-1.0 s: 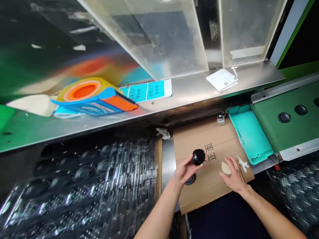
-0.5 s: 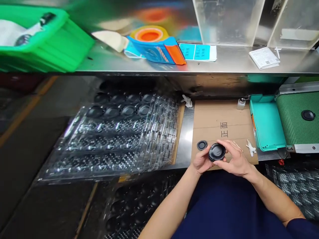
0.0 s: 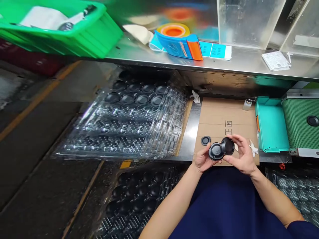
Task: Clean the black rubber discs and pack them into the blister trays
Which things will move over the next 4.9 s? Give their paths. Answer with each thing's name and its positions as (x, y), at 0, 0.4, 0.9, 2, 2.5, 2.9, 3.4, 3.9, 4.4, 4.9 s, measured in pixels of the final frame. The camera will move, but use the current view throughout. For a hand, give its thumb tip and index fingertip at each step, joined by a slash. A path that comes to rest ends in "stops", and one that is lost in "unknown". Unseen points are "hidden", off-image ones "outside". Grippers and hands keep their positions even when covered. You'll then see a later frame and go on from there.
stacked black rubber discs: (219, 150) (219, 152) (218, 149) (213, 106) (211, 108) stops
black rubber disc: (313, 121) (313, 121) (313, 121) (313, 121) (313, 121) (301, 124) (223, 150) (223, 151) (221, 149) (219, 149)
cream half-round sponge: (240, 145) (240, 145) (240, 145) (234, 149) (232, 148) (236, 146) (222, 157) (222, 152) (220, 153) (228, 144)
left hand: (210, 143)/(221, 145) (212, 145)/(221, 146) (211, 144)/(223, 143) (215, 109)/(212, 108) (283, 122)/(283, 115) (297, 124)/(291, 122) (219, 147)/(223, 146) (218, 149)/(223, 147) (217, 146)/(222, 144) (216, 145)/(221, 144)
right hand: (224, 158)/(232, 135) (218, 161)/(221, 145) (217, 160)/(219, 145) (235, 156)/(237, 152) (229, 153)/(235, 148) (235, 154)/(235, 146) (224, 159)/(221, 153) (222, 155)/(219, 149) (221, 154)/(219, 148) (227, 149)/(228, 138)

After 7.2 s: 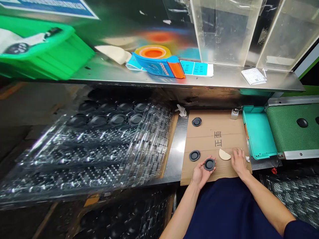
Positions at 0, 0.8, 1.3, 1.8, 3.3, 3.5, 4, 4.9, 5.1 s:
black rubber disc: (209, 164) (216, 175) (219, 178) (220, 178) (207, 167) (211, 164) (200, 162) (194, 157) (195, 156)
cream half-round sponge: (224, 155) (224, 155) (224, 155) (224, 155) (209, 165) (210, 166) (223, 155) stops
small white cloth: (247, 158) (218, 169) (221, 171) (222, 171) (244, 158) stops
left hand: (206, 161)/(211, 156) (213, 164)/(219, 171) (218, 164)/(224, 176) (217, 164)/(224, 179) (205, 162)/(211, 160) (206, 163)/(212, 161) (207, 163)/(198, 156) (194, 154)/(191, 153) (195, 154)/(191, 153)
right hand: (233, 156)/(232, 150) (217, 169)/(218, 171) (223, 173)/(223, 175) (222, 173)/(222, 174) (210, 174)/(207, 167) (212, 171)/(209, 165) (223, 162)/(222, 155) stops

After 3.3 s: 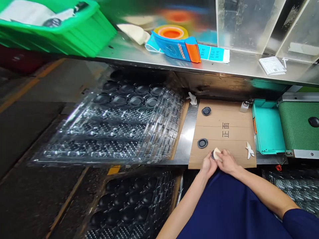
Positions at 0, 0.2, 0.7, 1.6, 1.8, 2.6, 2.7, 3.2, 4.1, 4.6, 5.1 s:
black rubber disc: (214, 155) (218, 153) (208, 149) (202, 144) stops
black rubber disc: (314, 122) (314, 122) (314, 122) (314, 122) (314, 122) (314, 122) (314, 122) (314, 122) (224, 147) (212, 148) (214, 151)
cream half-round sponge: (217, 153) (217, 155) (230, 146) (230, 147) (230, 148) (229, 148) (229, 149) (232, 150) (237, 146) (217, 143) (218, 148)
left hand: (212, 151)/(219, 150) (214, 152)/(219, 151) (215, 151)/(207, 143) (202, 142)/(199, 140) (203, 142)/(200, 140) (206, 145)/(204, 139) (206, 145)/(203, 138) (266, 133)/(265, 126) (222, 144)/(222, 144) (209, 146)/(213, 144) (215, 145)/(220, 142)
right hand: (217, 162)/(214, 156) (219, 160)/(216, 154) (230, 153)/(228, 146) (230, 153)/(228, 147) (230, 153)/(228, 147) (229, 155)/(227, 148) (229, 155)/(228, 148) (225, 156)/(229, 149) (233, 151)/(232, 145) (216, 153)/(214, 146) (217, 153)/(214, 146)

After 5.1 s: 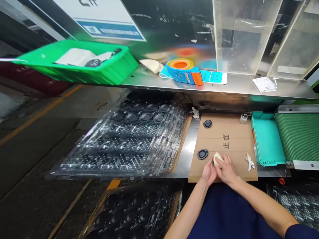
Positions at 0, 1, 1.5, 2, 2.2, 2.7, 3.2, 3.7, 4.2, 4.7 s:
black rubber disc: (214, 161) (216, 162) (217, 164) (224, 177) (224, 178) (226, 178) (227, 178) (226, 178) (222, 173) (222, 167)
cream half-round sponge: (217, 159) (230, 151) (230, 159) stops
small white cloth: (250, 162) (250, 162) (249, 158) (224, 171) (225, 170) (229, 172) (230, 170) (231, 167) (232, 164) (224, 166)
left hand: (215, 156)/(220, 153) (213, 156)/(220, 155) (214, 159)/(219, 157) (224, 168)/(227, 172) (224, 167)/(228, 174) (226, 165)/(231, 179) (227, 166)/(231, 181) (224, 165)/(230, 178) (221, 163)/(230, 169) (219, 159)/(226, 157)
right hand: (217, 164)/(215, 157) (230, 155)/(229, 151) (248, 159)/(247, 156) (224, 173)/(223, 172) (226, 172)/(226, 172) (229, 173)/(231, 176) (231, 173)/(231, 176) (230, 173)/(231, 176) (232, 167)/(231, 169) (225, 170)/(222, 166)

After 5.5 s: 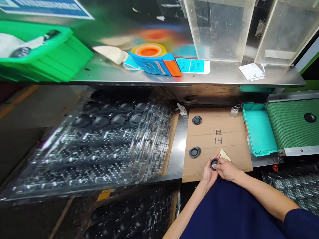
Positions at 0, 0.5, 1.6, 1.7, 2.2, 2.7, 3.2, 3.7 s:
black rubber disc: (214, 164) (212, 161) (212, 157) (210, 156) (210, 154) (212, 159) (206, 156) (206, 154)
cream half-round sponge: (224, 155) (224, 155) (213, 155) (212, 155) (220, 152) (222, 151) (225, 154) (225, 154)
small white cloth: (215, 166) (216, 162) (243, 155) stops
left hand: (210, 157)/(217, 154) (206, 155)/(212, 151) (209, 151)/(213, 146) (209, 152)/(212, 146) (206, 151)/(210, 146) (209, 153)/(215, 151) (203, 153)/(208, 150) (214, 157)/(201, 147)
right hand: (216, 168)/(213, 166) (222, 163)/(220, 163) (211, 160)/(210, 154) (212, 158)/(212, 152) (220, 157)/(221, 149) (221, 158)/(220, 152) (226, 159)/(225, 152) (226, 158)/(225, 152)

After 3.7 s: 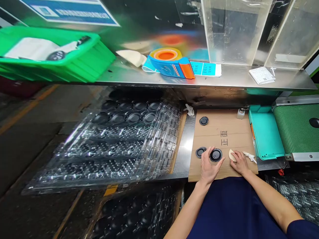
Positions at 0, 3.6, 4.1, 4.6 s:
black rubber disc: (215, 155) (203, 122) (204, 124) hidden
red-handled screwdriver: (281, 173) (281, 183) (273, 203) (263, 194)
left hand: (222, 158)/(211, 147) (204, 119)/(202, 119) (209, 125)/(203, 121) unknown
right hand: (233, 160)/(231, 153) (278, 183)/(278, 183) (267, 200)/(264, 199) (257, 194)/(256, 200)

